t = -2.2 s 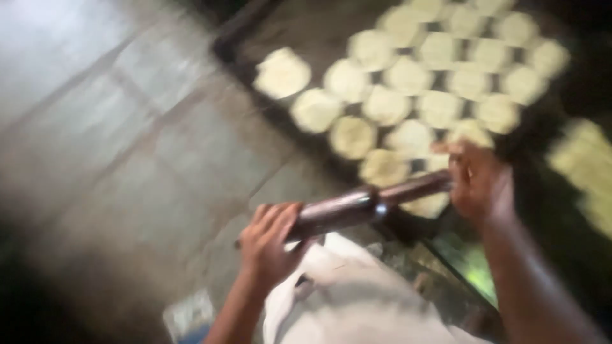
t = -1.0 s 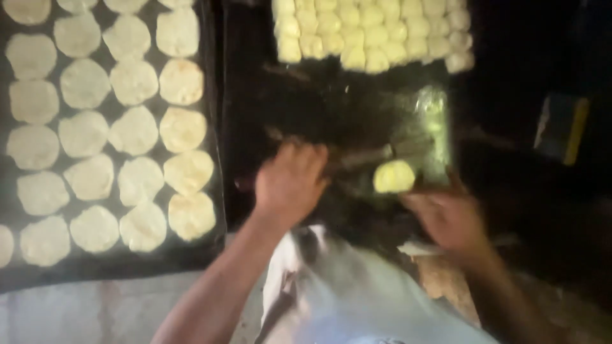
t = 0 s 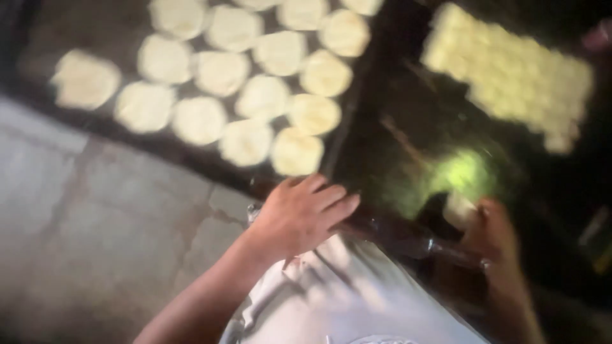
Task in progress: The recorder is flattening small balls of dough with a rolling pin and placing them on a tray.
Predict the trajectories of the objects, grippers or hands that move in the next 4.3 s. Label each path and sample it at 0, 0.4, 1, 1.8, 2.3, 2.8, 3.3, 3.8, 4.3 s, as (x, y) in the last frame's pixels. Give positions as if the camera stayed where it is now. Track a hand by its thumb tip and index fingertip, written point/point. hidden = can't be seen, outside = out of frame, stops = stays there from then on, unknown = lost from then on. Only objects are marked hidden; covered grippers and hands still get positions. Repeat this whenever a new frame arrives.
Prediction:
dark wooden rolling pin: (373, 226) (216, 230) (227, 196) (415, 146) (451, 203) (439, 210) (346, 210) (199, 215) (204, 179)
small pale dough piece: (461, 208) (224, 111) (117, 32) stops
small pale dough piece: hidden hidden hidden (467, 199) (489, 196) (489, 196) (454, 204) outside outside
left hand: (333, 228)/(356, 203) (194, 254)/(162, 233) (199, 225)/(168, 201) (366, 167)/(375, 124) (430, 200)/(439, 167) (421, 214)/(434, 184) (313, 217)/(324, 186) (178, 240)/(142, 219) (185, 216)/(151, 188)
right hand: (479, 212)/(480, 210) (229, 96)/(231, 86) (352, 88)/(342, 85) (469, 212)/(480, 188) (530, 234)/(525, 232) (503, 233)/(497, 231) (468, 210)/(473, 203) (153, 8)/outside (361, 17)/(352, 21)

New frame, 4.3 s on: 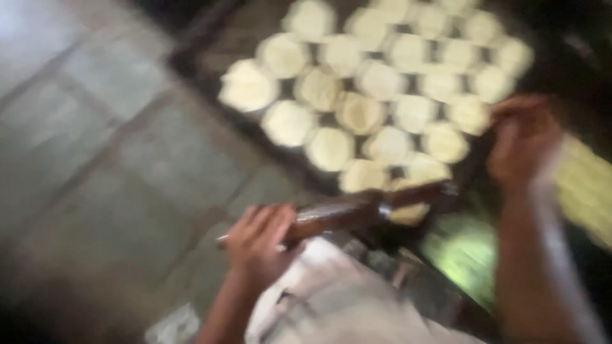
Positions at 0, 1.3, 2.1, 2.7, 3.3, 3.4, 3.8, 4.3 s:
dark wooden rolling pin: (339, 214) (523, 267) (504, 307) (372, 249) (331, 225) (338, 220) (442, 226) (537, 233)
small pale dough piece: hidden (527, 300) (525, 292) (448, 220) outside stops
small pale dough piece: hidden hidden hidden hidden hidden hidden (534, 158) (549, 297)
left hand: (305, 241)/(294, 209) (507, 273)/(522, 241) (471, 299)/(510, 291) (330, 265)/(342, 227) (296, 248)/(291, 214) (304, 241)/(299, 206) (396, 235)/(413, 199) (490, 242)/(512, 208)
right hand: (514, 117)/(504, 117) (563, 328)/(553, 316) (536, 301)/(543, 285) (479, 208)/(471, 199) (457, 40)/(437, 30) (545, 80)/(538, 60) (539, 171)/(544, 154) (531, 310)/(563, 288)

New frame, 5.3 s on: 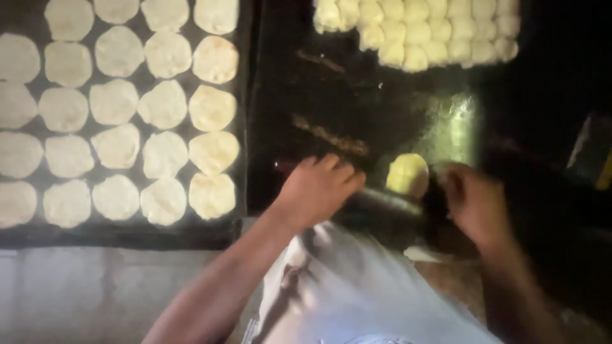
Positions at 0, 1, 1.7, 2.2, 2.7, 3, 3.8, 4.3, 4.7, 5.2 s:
dark wooden rolling pin: (368, 196) (141, 285) (207, 206) (287, 155) (387, 151) (381, 175) (157, 258) (145, 254) (187, 214) (257, 172)
small pale dough piece: (407, 175) (30, 4) (24, 7) stops
small pale dough piece: hidden hidden (368, 57) (398, 163) (412, 158) (412, 158) (123, 61) outside stops
small pale dough piece: hidden hidden hidden hidden hidden hidden hidden hidden (352, 43) (403, 168)
left hand: (339, 200)/(358, 173) (141, 313)/(103, 301) (184, 240)/(150, 213) (256, 187)/(236, 150) (375, 157)/(363, 123) (345, 185)/(360, 153) (144, 286)/(111, 267) (142, 283)/(104, 270) (170, 249)/(130, 221) (235, 209)/(209, 174)
right hand: (442, 174)/(443, 164) (33, 14)/(34, 1) (388, 71)/(386, 50) (399, 194)/(402, 165) (472, 142)/(469, 146) (451, 178)/(444, 174) (151, 21)/(152, 9) outside (349, 74)/(340, 55) (418, 179)/(417, 147)

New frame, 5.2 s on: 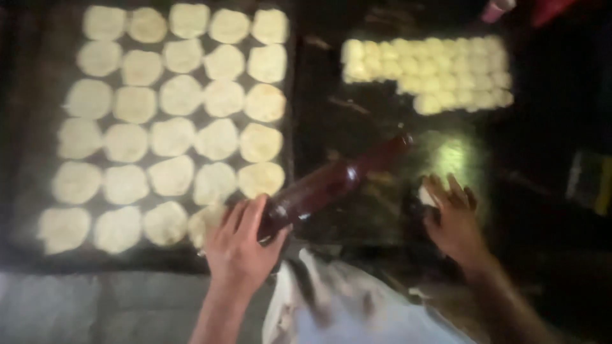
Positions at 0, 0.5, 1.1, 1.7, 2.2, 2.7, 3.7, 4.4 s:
dark wooden rolling pin: (308, 195) (413, 201) (396, 223) (220, 308) outside (187, 281) (415, 209) (393, 233)
small pale dough piece: (427, 195) (441, 188) (431, 197) (281, 188) (13, 234) stops
small pale dough piece: hidden hidden hidden hidden hidden hidden (440, 199) (427, 208)
left hand: (285, 229)/(268, 196) (392, 207)/(392, 172) (371, 225)/(391, 208) (204, 337)/(170, 320) outside (183, 311)/(146, 299) (386, 216)/(387, 179) (368, 240)/(386, 221)
right hand: (440, 207)/(437, 177) (486, 206)/(484, 206) (448, 199)/(448, 188) (273, 169)/(271, 161) (45, 235)/outside (355, 149)/(350, 139) (492, 216)/(490, 214) (443, 209)/(438, 185)

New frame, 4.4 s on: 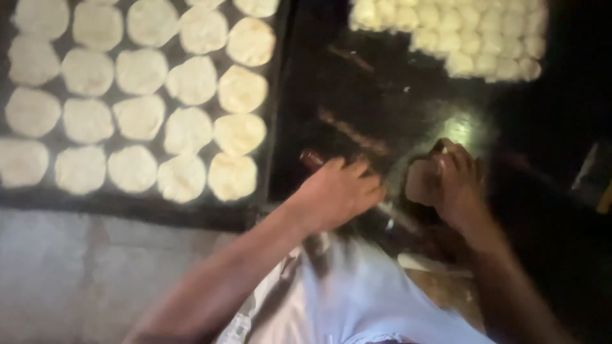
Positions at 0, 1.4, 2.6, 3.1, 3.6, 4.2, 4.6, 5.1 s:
dark wooden rolling pin: (381, 204) (157, 228) (413, 179) (383, 191) (202, 243) (113, 273) (176, 216) (309, 158)
small pale dough piece: (423, 182) outside stops
small pale dough piece: hidden hidden (420, 176) (420, 176) (325, 164) outside stops
left hand: (353, 208)/(376, 190) (147, 257)/(109, 239) (392, 177)/(389, 140) (357, 192)/(377, 171) (173, 268)/(146, 243) (112, 303)/(68, 293) (157, 240)/(125, 222) (275, 182)/(256, 149)
right hand: (440, 185)/(439, 158) (361, 108)/(356, 99) (489, 176)/(492, 171) (455, 183)/(456, 170) (316, 158)/(314, 146) outside (407, 104)/(408, 81) (435, 180)/(444, 153)

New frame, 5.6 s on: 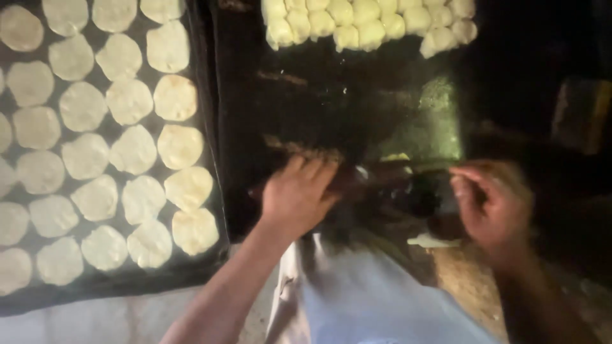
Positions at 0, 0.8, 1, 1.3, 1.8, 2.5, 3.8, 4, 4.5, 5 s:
dark wooden rolling pin: (359, 177) (316, 252) (223, 286) (138, 332) (119, 338) (199, 214) (352, 187) (314, 243) (137, 325) (102, 338)
small pale dough piece: (396, 160) (387, 171) (390, 178) (130, 157) (59, 150) outside stops
small pale dough piece: hidden hidden hidden hidden hidden (420, 47) (383, 155) (374, 165) (122, 164) outside
left hand: (335, 197)/(329, 156) (278, 262)/(283, 227) (205, 308)/(176, 283) outside outside (181, 253)/(143, 231) (316, 206)/(326, 173) (272, 250)/(288, 223) outside outside
right hand: (446, 173)/(447, 171) (393, 165)/(393, 151) (381, 170)/(388, 152) (81, 169)/(89, 149) outside (434, 60)/(427, 48) (424, 168)/(421, 165) (382, 157)/(380, 142) (113, 134)/(114, 127) outside

